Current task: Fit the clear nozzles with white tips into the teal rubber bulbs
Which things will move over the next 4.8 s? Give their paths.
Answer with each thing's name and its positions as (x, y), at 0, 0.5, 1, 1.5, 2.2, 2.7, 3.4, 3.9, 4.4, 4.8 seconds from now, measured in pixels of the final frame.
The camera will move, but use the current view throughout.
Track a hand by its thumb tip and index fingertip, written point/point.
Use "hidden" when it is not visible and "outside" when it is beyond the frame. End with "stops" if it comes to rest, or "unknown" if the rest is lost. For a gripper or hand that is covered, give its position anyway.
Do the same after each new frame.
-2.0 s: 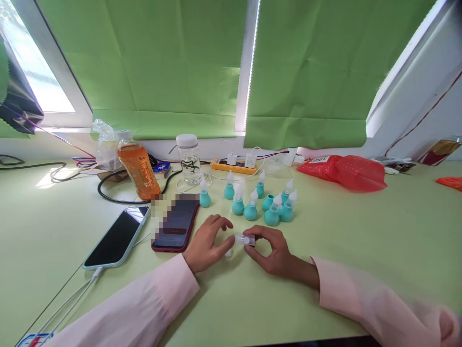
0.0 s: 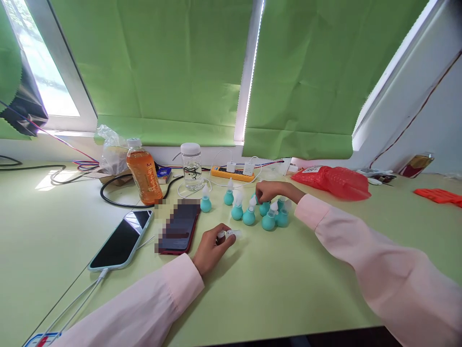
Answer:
teal rubber bulb: (264, 207) (255, 180) (233, 247) (234, 245) (230, 252) (231, 251) (234, 255) (236, 255) (241, 263) (233, 253)
clear plastic nozzle: (232, 234) (229, 228) (225, 221) (242, 233) (246, 249) (247, 249) (246, 251) (252, 250) (260, 262) (249, 242)
white nozzle tip: (222, 235) (218, 230) (215, 224) (220, 229) (226, 235) (227, 235) (229, 239) (232, 240) (241, 245) (254, 235)
right hand: (263, 203)/(261, 204) (262, 179)/(252, 177) (235, 245)/(228, 217) (244, 229)/(243, 229) (252, 253)/(245, 245) (248, 254)/(243, 246) (246, 250)/(250, 255) (249, 232)/(246, 246) (243, 250)/(241, 244) (254, 235)/(253, 235)

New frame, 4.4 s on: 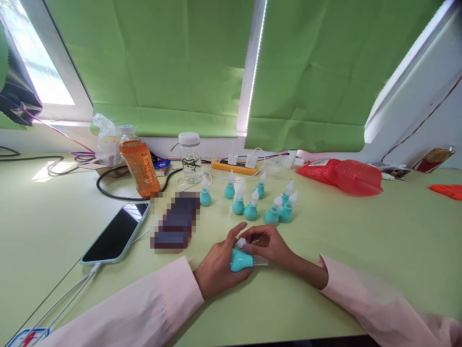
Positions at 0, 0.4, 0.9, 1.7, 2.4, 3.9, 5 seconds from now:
teal rubber bulb: (241, 260) (232, 249) (231, 250) (228, 251) (229, 252) (271, 194) (271, 194)
clear plastic nozzle: (261, 260) (249, 238) (245, 241) (242, 240) (242, 241) (276, 181) hidden
white nozzle tip: (241, 242) (256, 232) (253, 225) (248, 236) (252, 235) (278, 175) hidden
teal rubber bulb: (271, 217) (271, 217) (271, 217) (271, 217) (271, 217) (271, 217) (276, 264)
clear nozzle with white tip: (277, 202) (277, 202) (277, 202) (277, 202) (277, 202) (277, 202) (253, 229)
left hand: (247, 267)/(245, 224) (244, 249)/(246, 235) (246, 249)/(244, 242) (242, 247)/(240, 243) (243, 249)/(242, 244) (236, 245)/(243, 236) (259, 232)/(252, 242)
right hand: (243, 248)/(240, 241) (255, 232)/(255, 231) (253, 231)/(252, 223) (249, 237)/(244, 232) (246, 239)/(242, 236) (308, 173)/(313, 166) (256, 240)/(255, 237)

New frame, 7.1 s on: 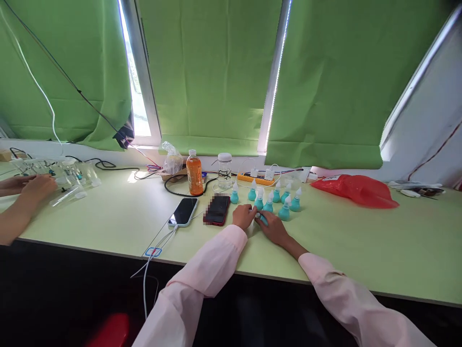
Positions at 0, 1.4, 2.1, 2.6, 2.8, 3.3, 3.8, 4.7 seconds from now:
left hand: (256, 207)/(253, 214) (254, 217)/(252, 213) (258, 213)/(261, 213) (258, 213)/(258, 214) (257, 213)/(257, 214) (254, 212)/(255, 212) (250, 205)/(248, 205) (256, 209)/(255, 208)

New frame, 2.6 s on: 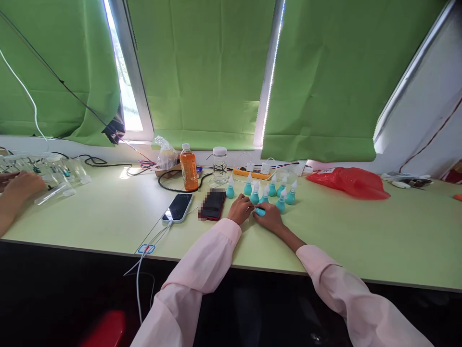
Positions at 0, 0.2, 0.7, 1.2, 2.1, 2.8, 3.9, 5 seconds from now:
left hand: (253, 207)/(254, 208) (253, 207)/(252, 208) (250, 206)/(251, 206) (245, 199)/(244, 200) (252, 203)/(250, 202) (254, 208)/(250, 211) (253, 203)/(251, 200) (245, 205)/(242, 201)

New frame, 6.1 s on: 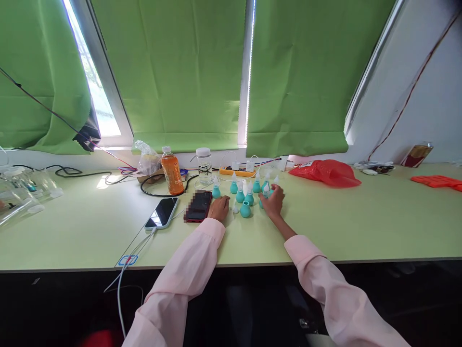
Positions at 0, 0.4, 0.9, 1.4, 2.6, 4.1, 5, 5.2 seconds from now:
teal rubber bulb: (263, 200) (258, 203) (243, 215) (244, 214) (247, 207) (247, 206) (250, 203) (250, 202)
clear nozzle with white tip: (266, 191) (257, 195) (235, 208) (234, 205) (239, 199) (239, 199) (243, 197) (242, 197)
left hand: (228, 200)/(231, 199) (226, 194)/(229, 196) (230, 196)/(231, 209) (232, 191)/(230, 208) (233, 199)/(235, 189) (238, 201)/(238, 204) (228, 198)/(228, 199) (228, 200)/(228, 201)
right hand: (262, 192)/(270, 187) (253, 199)/(253, 192) (240, 214)/(240, 216) (240, 212)/(242, 216) (242, 205)/(242, 197) (245, 206)/(242, 199) (245, 201)/(245, 195) (245, 201)/(245, 196)

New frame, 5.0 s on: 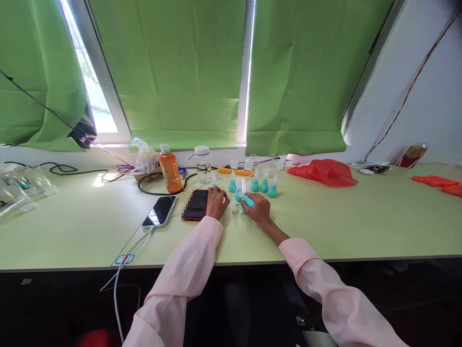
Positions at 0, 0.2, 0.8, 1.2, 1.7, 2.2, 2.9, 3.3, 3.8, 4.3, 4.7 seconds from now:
teal rubber bulb: (249, 201) (248, 201) (246, 204) (243, 215) (241, 213) (240, 211) (264, 192) (261, 197) stops
teal bulb with white-tipped nozzle: (247, 194) (247, 194) (247, 194) (247, 194) (247, 194) (247, 194) (247, 194) (247, 194) (250, 194) (240, 207) (237, 210)
left hand: (227, 197)/(227, 198) (227, 199)/(226, 200) (229, 195)/(229, 196) (241, 205)/(237, 206) (236, 200)/(234, 214) unknown
right hand: (244, 200)/(244, 194) (244, 200)/(244, 194) (242, 203)/(241, 197) (237, 214)/(238, 212) (235, 214)/(236, 212) (233, 212)/(236, 209) (262, 191)/(264, 189) (255, 195)/(258, 186) (250, 194)/(248, 184) (242, 214)/(232, 210) (238, 216)/(226, 212)

